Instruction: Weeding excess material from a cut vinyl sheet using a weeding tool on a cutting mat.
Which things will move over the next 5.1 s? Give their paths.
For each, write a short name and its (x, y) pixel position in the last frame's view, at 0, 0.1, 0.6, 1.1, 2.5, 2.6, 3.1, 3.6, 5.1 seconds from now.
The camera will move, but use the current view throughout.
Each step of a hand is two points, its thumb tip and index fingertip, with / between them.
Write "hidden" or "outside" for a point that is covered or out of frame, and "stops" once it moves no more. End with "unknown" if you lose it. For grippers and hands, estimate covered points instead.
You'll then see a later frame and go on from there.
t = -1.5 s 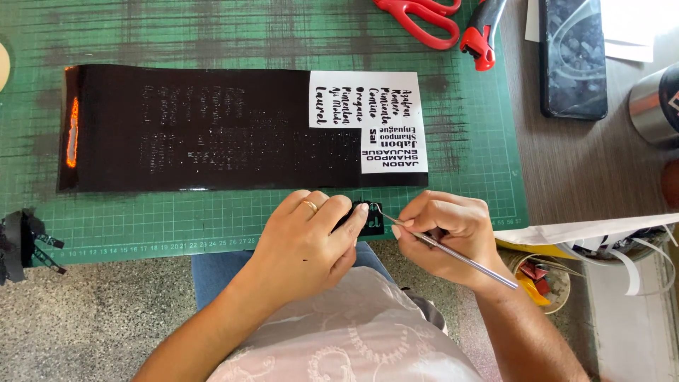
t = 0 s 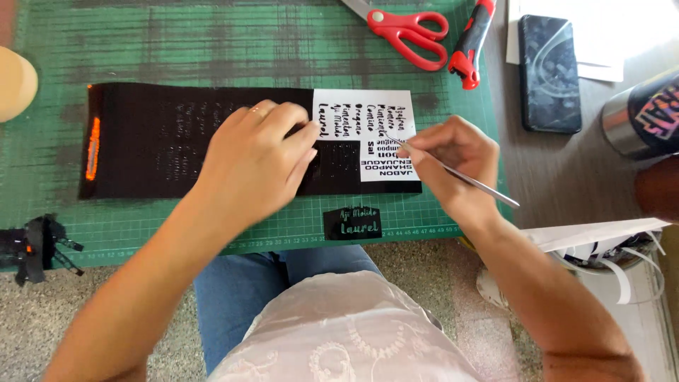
metal weeding hook tool: (453, 172) (442, 164) (412, 152) (411, 154) (403, 156) (404, 156) (404, 156) (425, 158) (346, 218)
left hand: (309, 149)/(306, 137) (314, 136)/(316, 129) (322, 125)/(334, 115) (314, 130)/(325, 124) (313, 137)/(332, 130) (313, 136)/(330, 126) (320, 133)/(334, 131) (323, 137)/(339, 131) (315, 125)/(332, 110)
right hand: (410, 151)/(415, 151) (398, 138)/(403, 138) (382, 143)/(387, 137) (381, 150)/(389, 144) (377, 151)/(383, 148) (376, 151)/(383, 149) (376, 151)/(384, 149) (390, 131)/(398, 135) (309, 260)/(340, 230)

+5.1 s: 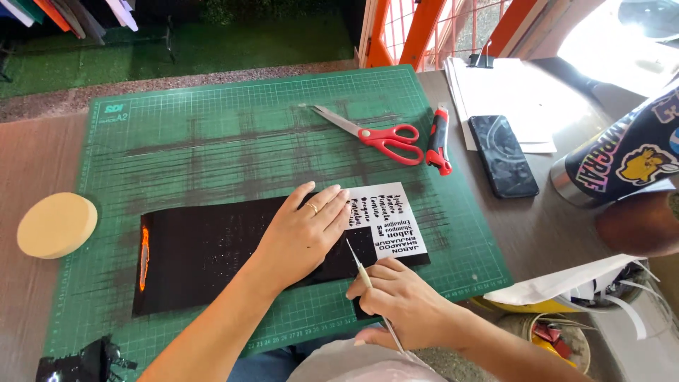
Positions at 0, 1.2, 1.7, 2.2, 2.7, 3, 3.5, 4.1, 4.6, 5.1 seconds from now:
metal weeding hook tool: (377, 299) (374, 301) (373, 299) (429, 303) (459, 324) (450, 339) (449, 365) (422, 342) (461, 334) (425, 299)
small black vinyl scrap with cut-out words: (363, 308) (363, 308) (363, 308) (363, 308) (363, 308) (363, 308) (363, 308) (370, 310) (400, 286) (98, 329)
left hand: (336, 223)/(347, 208) (340, 226)/(351, 213) (341, 228)/(351, 215) (344, 239)/(358, 222) (388, 300)/(391, 267) (391, 312)/(395, 274) (394, 289)/(391, 295) (379, 281)/(396, 276) (388, 290)/(393, 287) (118, 308)/(100, 307)
right hand: (354, 344)/(372, 311) (357, 337)/(371, 314) (354, 334)/(370, 310) (435, 314)/(378, 286) (425, 301)/(420, 297) (420, 308)/(410, 308) (423, 330)/(415, 329) (384, 312)/(409, 334) (416, 302)/(443, 321) (386, 276)/(408, 290)

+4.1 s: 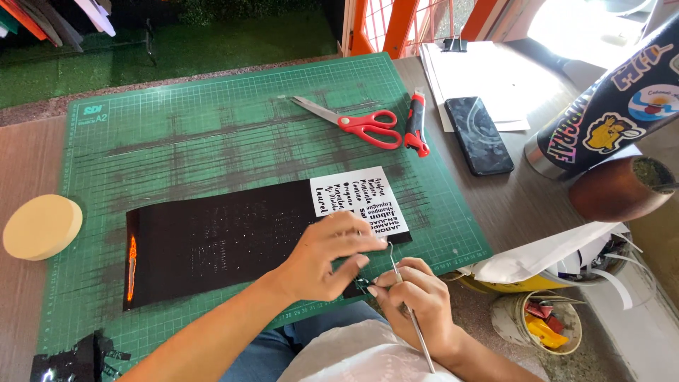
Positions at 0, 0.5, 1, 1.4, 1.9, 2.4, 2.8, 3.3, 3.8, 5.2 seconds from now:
metal weeding hook tool: (411, 311) (445, 297) (410, 269) (407, 267) (404, 226) (380, 195) (379, 189) (405, 175) (424, 160) (406, 183)
long black vinyl sheet with lettering: (263, 237) (263, 237) (263, 237) (263, 237) (271, 232) (268, 227) (267, 227) (263, 213) stops
small black vinyl scrap with cut-out words: (361, 285) (375, 275) (92, 329) (80, 353) hidden hidden hidden hidden hidden hidden
left hand: (366, 255)/(382, 249) (374, 262)/(379, 259) (115, 301)/(96, 300) (87, 340)/(63, 344) (301, 246)/(291, 203) (322, 214)/(303, 172) (326, 209)/(312, 173) (335, 227)/(318, 179) (331, 229)/(312, 178) (378, 221)/(360, 177)
right hand: (374, 287)/(398, 305) (402, 272)/(427, 287) (373, 250)/(395, 263) (371, 250)/(390, 260) (371, 225)/(379, 214) (359, 204)/(369, 183) (357, 200)/(366, 180) (388, 163)/(365, 151) (391, 154)/(397, 149) (381, 172)/(386, 174)

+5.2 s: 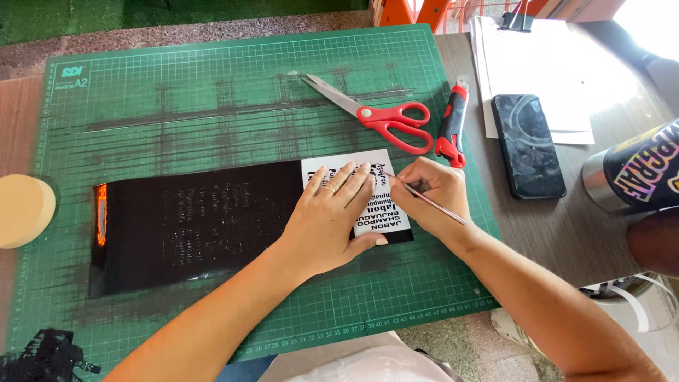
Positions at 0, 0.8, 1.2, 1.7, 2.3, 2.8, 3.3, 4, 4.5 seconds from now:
metal weeding hook tool: (425, 198) (428, 195) (429, 195) (425, 199) (437, 202) (406, 251) (438, 202) (418, 211) (416, 211)
left hand: (385, 242)/(371, 184) (385, 239)/(370, 184) (385, 239)/(370, 184) (383, 238)/(370, 184) (383, 238)/(370, 183) (370, 247)/(372, 181) (382, 237)/(371, 181) stops
right hand: (397, 180)/(402, 185) (396, 180)/(405, 182) (398, 180)/(405, 180) (394, 182)/(400, 187) (396, 178)/(408, 184) (362, 234)/(375, 238) (403, 184)/(415, 182) (388, 193)/(393, 194) (388, 192)/(394, 193)

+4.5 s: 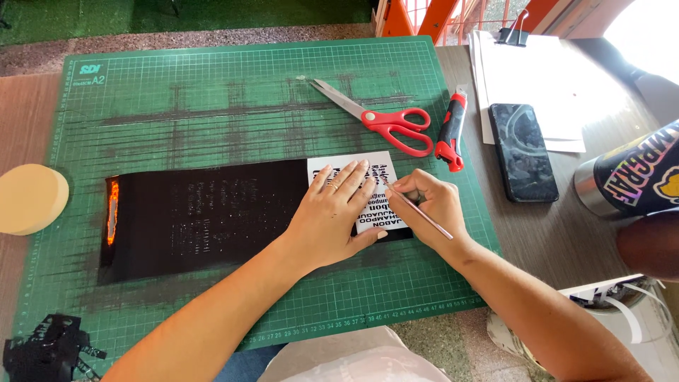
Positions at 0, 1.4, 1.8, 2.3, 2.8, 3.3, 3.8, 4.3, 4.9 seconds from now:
metal weeding hook tool: (417, 209) (406, 257) (418, 249) (482, 176) (474, 176) (453, 189) (432, 216) (438, 194) (464, 141)
long black vinyl sheet with lettering: (256, 216) (256, 216) (256, 216) (256, 216) (259, 214) (259, 213) (260, 213) (264, 211) (274, 212)
left hand: (383, 234)/(372, 182) (372, 241)/(373, 184) (379, 235)/(373, 183) (279, 181)/(280, 142) (280, 251)/(280, 182) (281, 251)/(282, 182) (282, 250)/(283, 181) (287, 249)/(287, 180) (297, 244)/(291, 184)
right hand: (390, 191)/(396, 191) (366, 237)/(379, 244) (379, 225)/(389, 231) (455, 153)/(452, 146) (444, 158)/(436, 159) (426, 168)/(423, 161) (396, 195)/(402, 195) (416, 168)/(403, 155) (441, 136)/(465, 130)

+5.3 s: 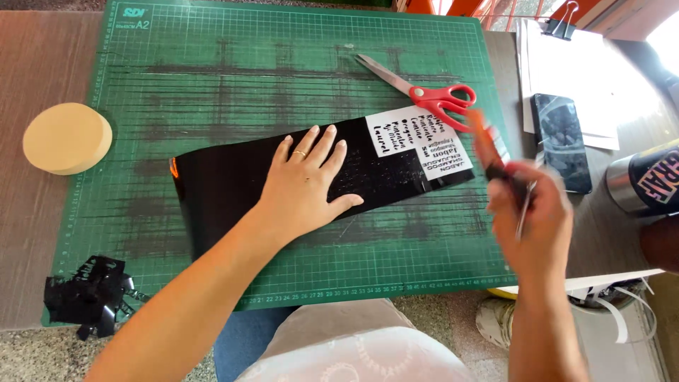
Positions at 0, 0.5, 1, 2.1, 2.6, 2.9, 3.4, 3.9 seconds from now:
metal weeding hook tool: (526, 204) (414, 233) (405, 227) (389, 179) (398, 195) (404, 211) (408, 239) (413, 255)
red and black utility knife: (496, 161) (387, 193) (382, 189) (368, 146) (376, 160) (383, 175) (387, 199) (393, 212)
right hand: (496, 186)/(509, 171) (392, 219)/(397, 192) (385, 215)/(389, 192) (374, 171)/(373, 150) (384, 196)/(378, 169) (389, 209)/(387, 180) (396, 236)/(396, 201) (405, 256)/(400, 216)

